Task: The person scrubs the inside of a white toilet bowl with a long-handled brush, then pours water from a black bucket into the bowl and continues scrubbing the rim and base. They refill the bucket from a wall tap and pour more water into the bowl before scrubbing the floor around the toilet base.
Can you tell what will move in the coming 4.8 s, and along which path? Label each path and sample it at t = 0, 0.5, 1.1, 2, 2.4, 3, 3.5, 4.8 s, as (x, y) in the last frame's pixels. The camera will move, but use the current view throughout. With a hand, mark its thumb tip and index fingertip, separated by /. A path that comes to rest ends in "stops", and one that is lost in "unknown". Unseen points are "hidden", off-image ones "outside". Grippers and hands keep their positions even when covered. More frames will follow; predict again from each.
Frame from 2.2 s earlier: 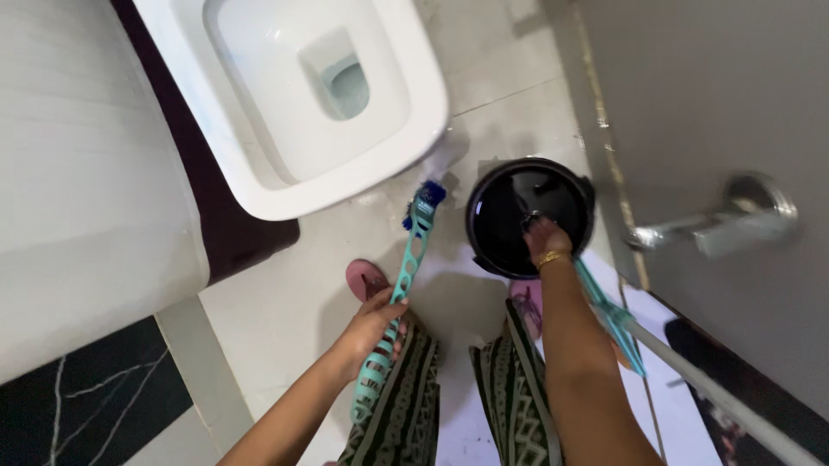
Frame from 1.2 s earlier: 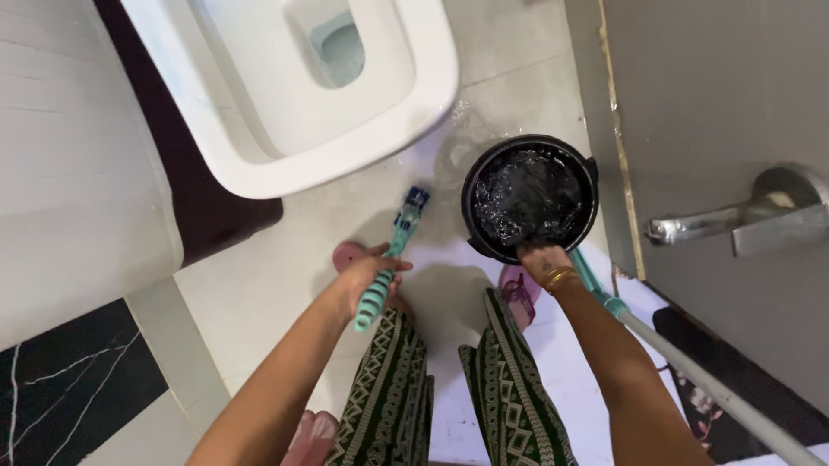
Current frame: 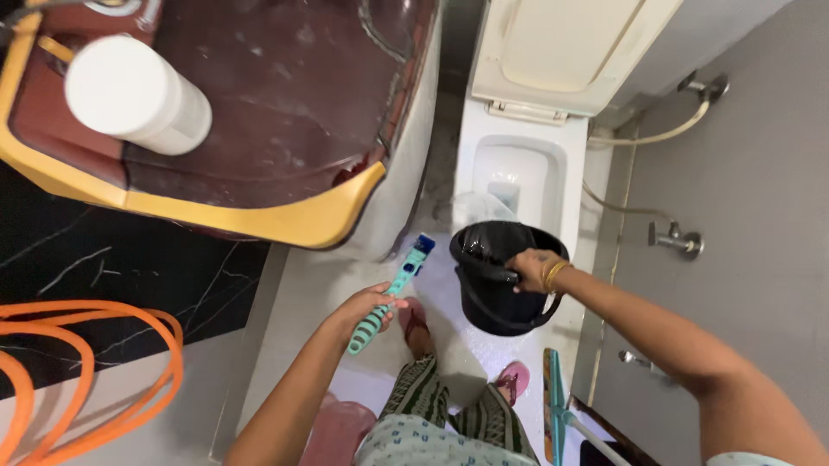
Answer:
teal long-handled toilet brush: (395, 290) (410, 274) (407, 250) (445, 234) (449, 218) (391, 264) (424, 279) (406, 221)
black plastic bucket: (505, 277) (568, 115) (624, 43) (611, 42) (499, 87) (443, 176) (437, 193) (493, 216)
left hand: (392, 298)/(401, 287) (404, 283)/(407, 268) (411, 263)/(407, 241) (448, 215)/(462, 225) (447, 160)/(463, 195) (413, 204)/(420, 215) (411, 233)/(419, 234) (462, 203)/(433, 164)
right hand: (514, 291)/(507, 270) (574, 63)/(590, 50) outside outside (525, 127)/(513, 112) (451, 217)/(451, 216) (437, 234)/(432, 232) (437, 294)/(446, 271)

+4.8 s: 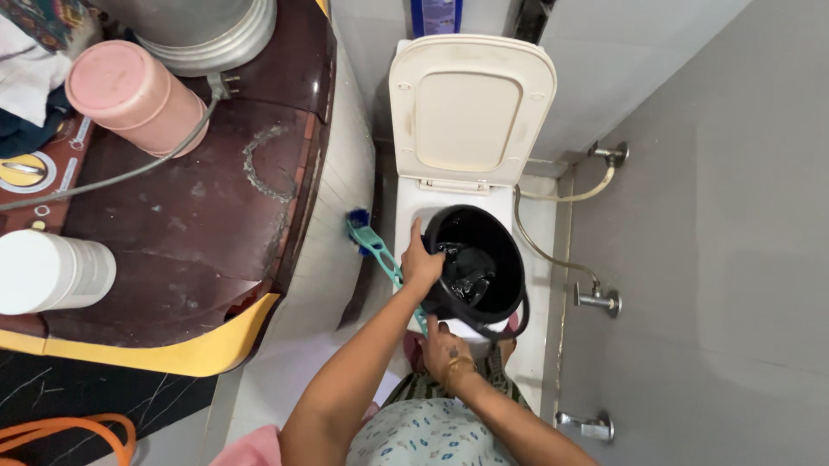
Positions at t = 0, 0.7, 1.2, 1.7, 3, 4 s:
teal long-handled toilet brush: (391, 269) (456, 138) (482, 172) (469, 184) (437, 337) (469, 302)
black plastic bucket: (474, 268) (265, 110) (249, 81) (291, 210) (319, 313) (388, 304)
left hand: (443, 255)/(416, 217) (295, 50)/(286, 27) (232, 16)/(223, 14) (252, 192)/(237, 182) (347, 299)/(348, 283) (390, 276)/(380, 255)
right hand: (421, 343)/(430, 319) (550, 171)/(499, 161) (560, 177)/(530, 174) (534, 220)/(508, 202) (468, 426)/(468, 396) (435, 378)/(472, 338)

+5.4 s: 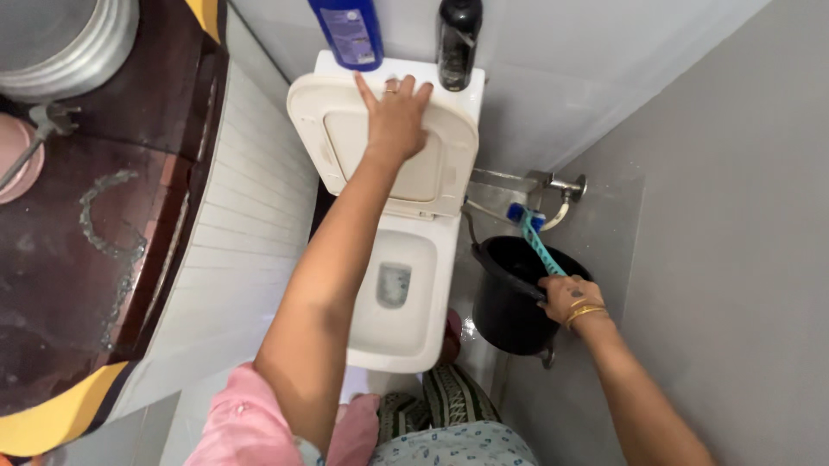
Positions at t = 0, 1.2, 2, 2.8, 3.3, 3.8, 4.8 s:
teal long-handled toilet brush: (539, 246) (433, 271) (392, 290) (428, 280) (508, 244) (542, 187) (436, 226)
black plastic bucket: (525, 295) (445, 338) (404, 354) (287, 165) (318, 224) (343, 314) (359, 330)
cream toilet lid with seat: (386, 145) (390, 325) stops
left hand: (419, 137)/(429, 86) (429, 348)/(429, 319) (394, 364)/(400, 343) (391, 191)/(378, 154) (339, 253)/(328, 214) (353, 349)/(343, 332) (367, 380)/(375, 372)
right hand: (538, 303)/(538, 283) (470, 343)/(469, 320) (425, 372)/(411, 324) (465, 323)/(470, 303) (566, 333)/(561, 292) (568, 257)/(567, 220) (496, 250)/(481, 229)

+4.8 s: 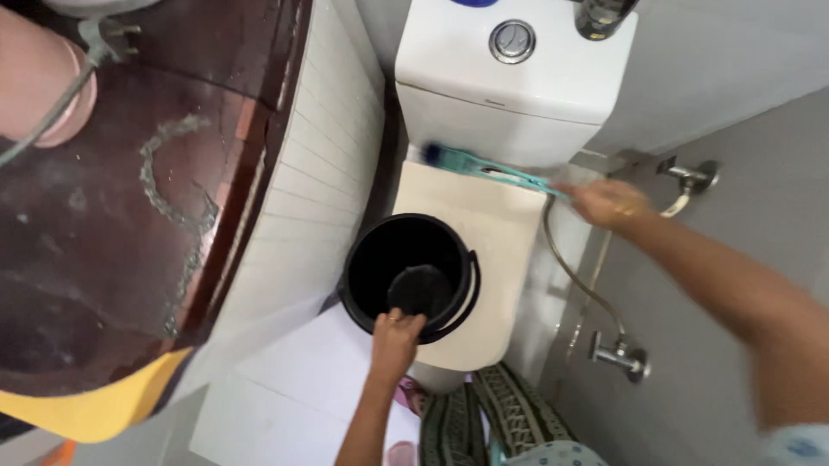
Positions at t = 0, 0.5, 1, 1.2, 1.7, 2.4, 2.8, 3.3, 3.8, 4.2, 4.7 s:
teal long-handled toilet brush: (499, 173) (542, 209) (540, 254) (521, 273) (486, 333) (469, 298) (448, 320) (447, 286) (452, 259) (467, 249) (466, 231)
black plastic bucket: (408, 277) (396, 284) (390, 271) (378, 271) (368, 267) (419, 213) (418, 200) (403, 205) (393, 207) (397, 204) (391, 206)
left hand: (413, 328)/(422, 321) (409, 338)/(427, 317) (400, 328)/(421, 302) (392, 327)/(412, 299) (385, 326)/(405, 295) (401, 287)/(427, 268) (398, 276)/(422, 258) (383, 283)/(404, 268) (379, 281)/(405, 259) (380, 284)/(409, 262) (378, 293)/(411, 264)
right hand: (567, 204)/(549, 181) (666, 224)/(643, 218) (568, 273)/(561, 259) (543, 296)/(541, 287) (490, 398)/(498, 378) (471, 334)/(472, 321) (456, 362)/(448, 352) (442, 325)/(441, 315) (442, 304)/(448, 293) (459, 292)/(466, 283) (455, 276)/(461, 265)

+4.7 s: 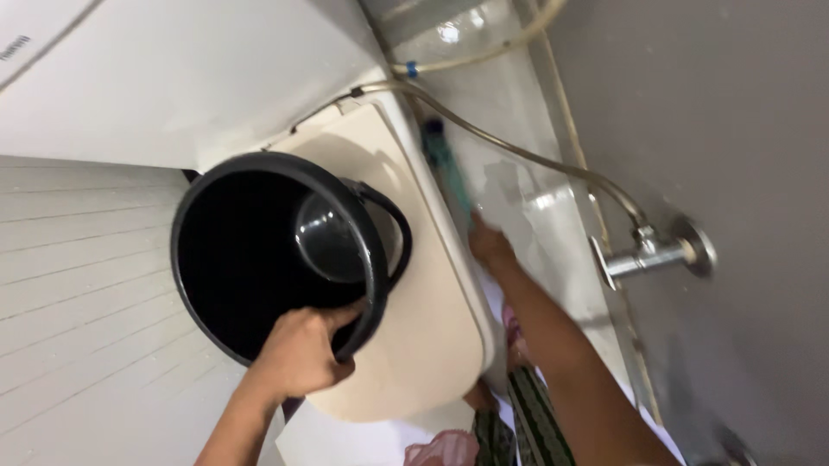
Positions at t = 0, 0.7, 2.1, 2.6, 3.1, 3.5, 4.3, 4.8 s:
teal long-handled toilet brush: (451, 173) (440, 140) (433, 173) (450, 175) (484, 266) (525, 259) (581, 258) (524, 40)
black plastic bucket: (284, 259) (292, 273) (283, 255) (282, 261) (273, 234) (350, 288) (385, 319) (380, 318)
cream toilet lid with seat: (395, 278) (395, 278) (395, 278) (395, 278) (395, 278) (395, 278) (383, 121) (84, 39)
left hand: (342, 369)/(366, 298) (335, 381)/(371, 309) (325, 359)/(355, 298) (323, 361)/(352, 301) (360, 287)/(352, 245) (371, 323)/(360, 305) (415, 374)/(410, 351) (413, 366)/(408, 343)
right hand: (473, 230)/(474, 211) (460, 197)/(461, 178) (444, 206)/(432, 224) (459, 234)/(469, 213) (501, 313)/(509, 290) (545, 308)/(554, 286) (623, 350)/(635, 301) (627, 176)/(635, 87)

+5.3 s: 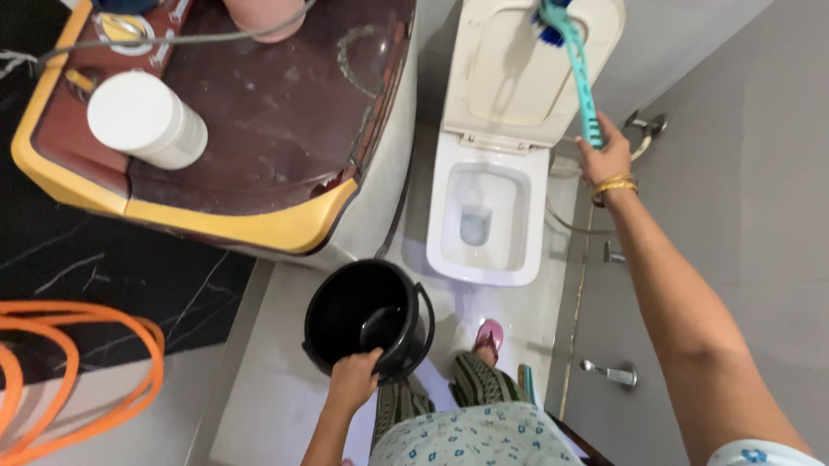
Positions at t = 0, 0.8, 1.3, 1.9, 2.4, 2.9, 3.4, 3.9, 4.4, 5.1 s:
teal long-handled toilet brush: (579, 71) (473, 305) (465, 259) (473, 156) (472, 188) (463, 164) (461, 138) (474, 102) (467, 186) (477, 85)
black plastic bucket: (368, 320) (368, 325) (365, 328) (400, 301) (395, 286) (387, 297) (374, 315) (382, 314) (380, 298) (383, 289)
cream toilet lid with seat: (525, 65) (530, 108) (530, 108) hidden hidden hidden hidden hidden hidden hidden
left hand: (378, 376)/(379, 355) (375, 373)/(384, 367) (372, 379)/(381, 372) (411, 356)/(433, 333) (407, 342)/(428, 311) (391, 350)/(417, 321) (390, 359)/(407, 342) (406, 358)/(417, 347) (388, 357)/(412, 324) (391, 351)/(414, 316)
right hand: (576, 142)/(593, 114) (502, 367)/(498, 336) (490, 315)/(488, 289) (487, 196)/(492, 173) (486, 250)/(491, 224) (473, 229)/(481, 203) (466, 188)/(477, 166) (463, 152)/(472, 126) (478, 250)/(491, 228) (473, 169)/(482, 144)

